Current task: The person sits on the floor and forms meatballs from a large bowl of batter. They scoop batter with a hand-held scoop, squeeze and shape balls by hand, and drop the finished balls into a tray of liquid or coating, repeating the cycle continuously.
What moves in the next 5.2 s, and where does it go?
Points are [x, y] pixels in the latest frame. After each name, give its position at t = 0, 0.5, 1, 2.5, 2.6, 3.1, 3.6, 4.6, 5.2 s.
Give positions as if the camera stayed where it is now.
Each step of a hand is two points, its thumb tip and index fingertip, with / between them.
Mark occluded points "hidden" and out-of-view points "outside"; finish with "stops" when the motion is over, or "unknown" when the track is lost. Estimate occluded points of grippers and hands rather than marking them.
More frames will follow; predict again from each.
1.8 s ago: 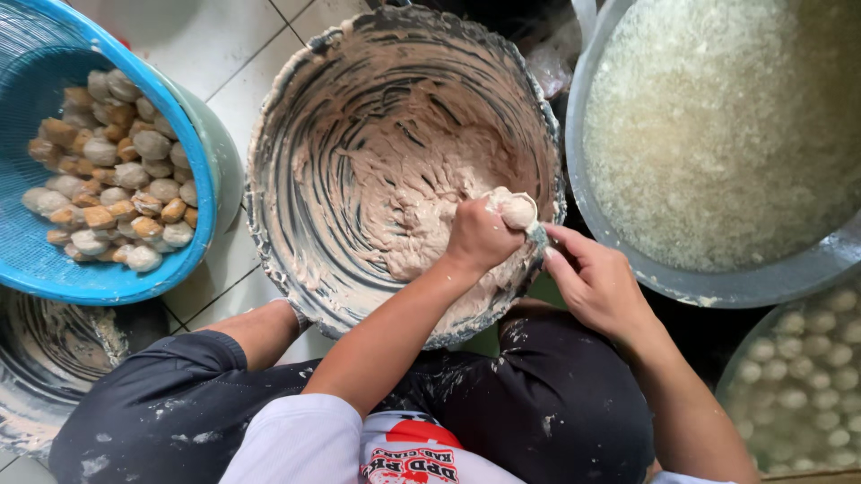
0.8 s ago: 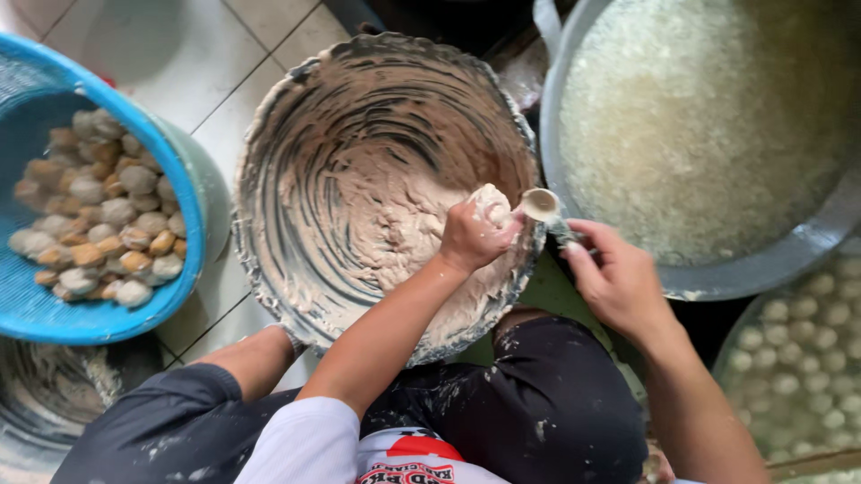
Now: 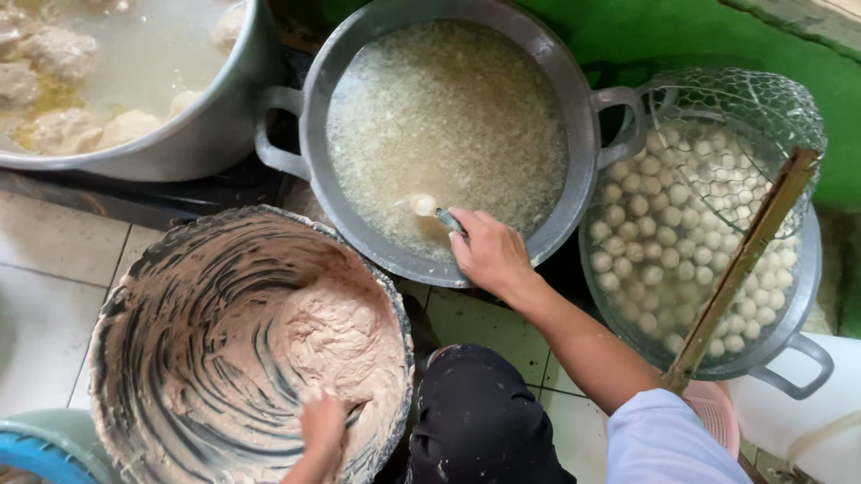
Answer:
small metal scoop with green handle: [444, 216] [409, 266] [408, 291] [425, 281] [415, 294] [450, 228] [416, 306] [406, 289] [436, 214]
handful of pale pink meatball batter: [327, 394] [358, 303] [355, 294] [374, 302] [381, 300] [361, 306] [382, 303] [367, 299] [359, 303]
left hand: [326, 379]/[330, 395] [379, 305]/[368, 304] [387, 289]/[370, 291] [400, 295]/[387, 295] [403, 297]/[392, 300] [390, 294]/[377, 304] [416, 295]/[396, 298] [400, 292]/[384, 297] [385, 291]/[376, 305]
right hand: [452, 238]/[449, 212] [433, 278]/[429, 265] [433, 299]/[417, 286] [452, 290]/[435, 269] [439, 310]/[420, 285] [467, 246]/[457, 221] [437, 318]/[418, 300] [431, 303]/[416, 281] [448, 237]/[437, 214]

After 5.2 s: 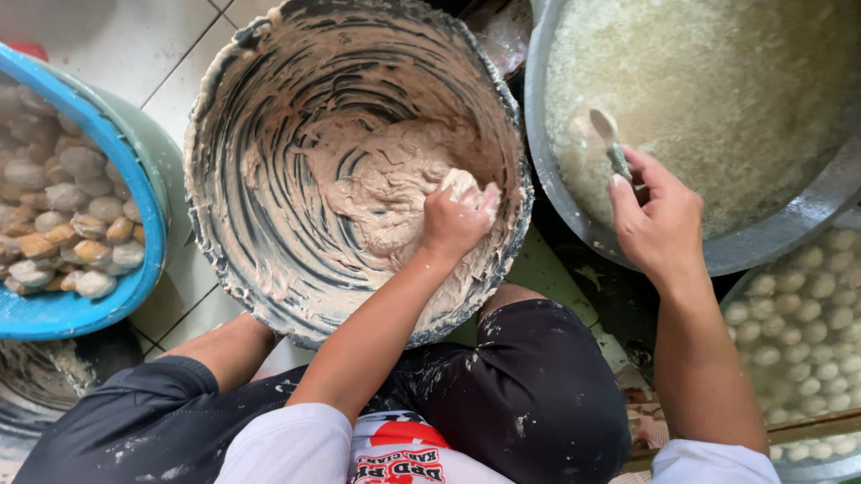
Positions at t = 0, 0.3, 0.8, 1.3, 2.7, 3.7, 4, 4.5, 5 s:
small metal scoop with green handle: [613, 149] [516, 214] hidden hidden [605, 161] [596, 152] [513, 205] [597, 153] [508, 210]
handful of pale pink meatball batter: [461, 186] [479, 188] [419, 162] [468, 174] [461, 183] [462, 175] [474, 180] [453, 177] [470, 177]
left hand: [495, 192]/[476, 198] [516, 205]/[497, 193] [448, 144]/[411, 145] [519, 175]/[490, 180] [494, 188]/[473, 195] [484, 181]/[470, 189] [504, 197]/[490, 190] [486, 187]/[467, 185] [479, 194]/[470, 184]
right hand: [608, 183]/[613, 150] [539, 239]/[531, 203] [624, 148]/[642, 117] unknown

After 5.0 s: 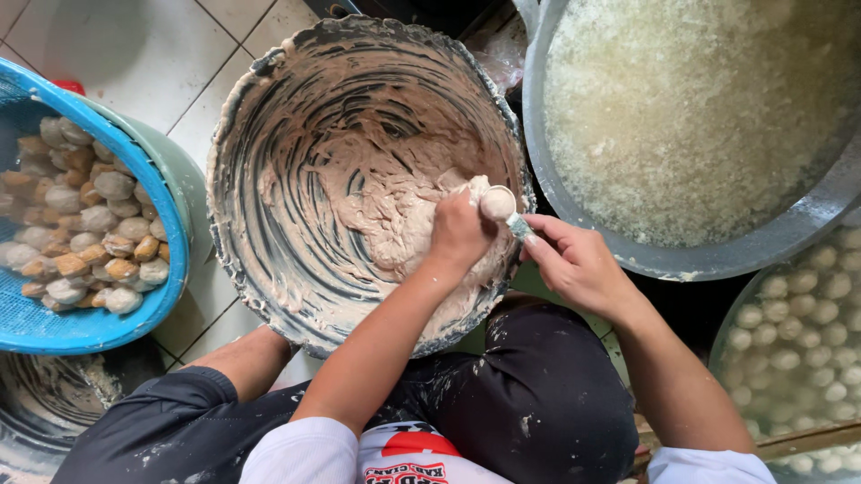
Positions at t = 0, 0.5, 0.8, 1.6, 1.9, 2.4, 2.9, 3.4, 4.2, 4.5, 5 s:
small metal scoop with green handle: [514, 221] [595, 143] [561, 197] [622, 175] [519, 226] [620, 173] [533, 219] [572, 192] [523, 218] [590, 147] [553, 206]
handful of pale pink meatball batter: [476, 190] [432, 194] [482, 193] [461, 197] [484, 201] [395, 104] [476, 195] [444, 187] [435, 201] [424, 254] [483, 201]
left hand: [486, 206]/[477, 196] [446, 193]/[427, 189] [515, 205]/[495, 197] [498, 203]/[479, 208] [511, 218]/[499, 209] [445, 123]/[403, 92] [505, 203]/[488, 198] [481, 200]/[460, 192] [478, 231]/[442, 225] [452, 255]/[422, 261] [514, 209]/[492, 212]
right hand: [530, 244]/[517, 222] [606, 173]/[615, 146] [579, 218]/[576, 199] [619, 205]/[626, 174] [539, 250]/[535, 214] [621, 203]/[632, 166] [556, 245]/[550, 217] [580, 220]/[577, 184] [542, 240]/[528, 219] [597, 176]/[605, 143] [574, 227]/[572, 210]

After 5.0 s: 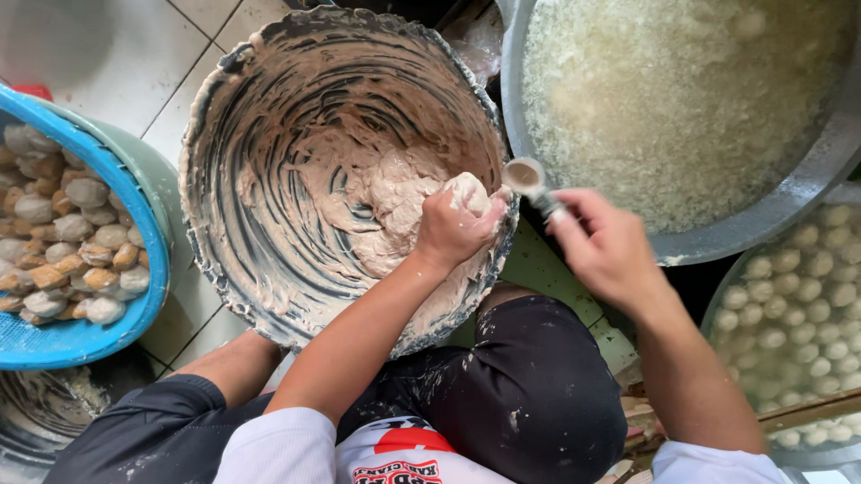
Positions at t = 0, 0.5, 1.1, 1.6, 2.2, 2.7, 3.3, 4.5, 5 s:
small metal scoop with green handle: [538, 195] [542, 195] [505, 217] [610, 168] [530, 213] [536, 202] [498, 217] [608, 160] [558, 181]
handful of pale pink meatball batter: [468, 192] [430, 179] [470, 188] [397, 237] [465, 197] [427, 179] [461, 197] [428, 197] [421, 195]
left hand: [500, 199]/[478, 204] [476, 192]/[450, 187] [491, 205]/[480, 197] [403, 233]/[405, 256] [495, 207]/[475, 206] [475, 197]/[448, 188] [497, 211]/[480, 201] [437, 185]/[444, 181] [435, 177]/[428, 200]
right hand: [560, 216]/[558, 199] [552, 225]/[550, 191] [517, 238]/[511, 211] [604, 198]/[618, 166] [551, 235]/[542, 213] [547, 229]/[542, 196] [519, 244]/[514, 209] [592, 191]/[614, 163] [556, 216]/[569, 180]

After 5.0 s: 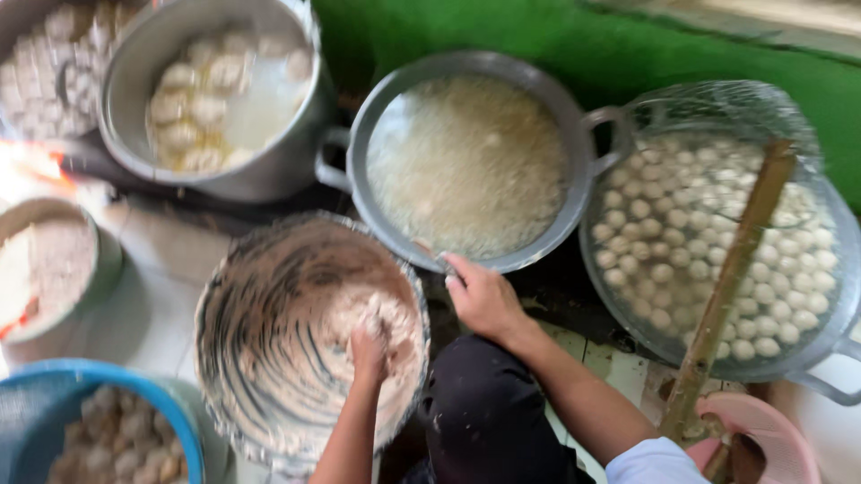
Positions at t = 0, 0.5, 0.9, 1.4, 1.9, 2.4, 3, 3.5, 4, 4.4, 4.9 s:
small metal scoop with green handle: [439, 258] [429, 298] [439, 267] [435, 295] [462, 253] [472, 234] [469, 260] [439, 307] [492, 239] [444, 301] [474, 267]
handful of pale pink meatball batter: [375, 320] [399, 305] [374, 307] [409, 309] [358, 318] [399, 304] [393, 318] [416, 308] [389, 347] [411, 313] [396, 317]
left hand: [379, 303]/[383, 321] [426, 302]/[412, 301] [416, 301]/[389, 307] [430, 304]/[421, 309] [381, 300]/[352, 308] [419, 293]/[411, 307] [422, 305]/[409, 314] [441, 306]/[427, 309] [403, 334]/[380, 340] [436, 310]/[422, 310] [421, 306]/[404, 314]
right hand: [450, 279]/[447, 254] [447, 309]/[432, 290] [455, 282]/[441, 266] [457, 300]/[442, 281] [473, 268]/[463, 249] [482, 249]/[482, 239] [483, 272]/[473, 254] [458, 314]/[444, 296] [503, 249]/[498, 231] [464, 310]/[451, 289] [487, 280]/[477, 257]

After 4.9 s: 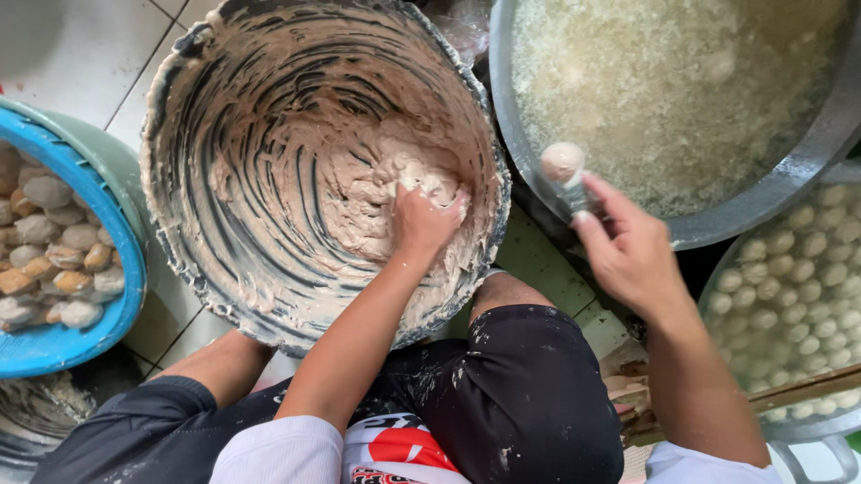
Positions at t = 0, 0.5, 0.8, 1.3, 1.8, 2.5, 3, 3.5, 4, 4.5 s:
small metal scoop with green handle: [573, 190] [498, 211] [557, 157] [522, 192] [564, 159] [497, 209] [670, 135] [654, 169] [622, 162] [495, 223]
handful of pale pink meatball batter: [428, 184] [462, 187] [378, 131] [453, 181] [423, 174] [458, 178] [429, 137] [432, 165] [435, 191] [464, 193]
left hand: [466, 188]/[438, 184] [492, 201]/[472, 194] [440, 145]/[390, 119] [486, 187]/[465, 182] [465, 178]/[441, 179] [471, 192]/[463, 186] [443, 112]/[438, 109] [286, 214]/[278, 200] [453, 205]/[450, 203] [492, 208]/[478, 201]
right hand: [581, 218]/[583, 178] [520, 238]/[513, 200] [562, 190]/[562, 149] [544, 213]/[543, 184] [570, 189]/[570, 153] [518, 231]/[508, 195] [655, 162]/[672, 133] [647, 198]/[664, 176] [621, 194]/[620, 170] [518, 243]/[505, 211]

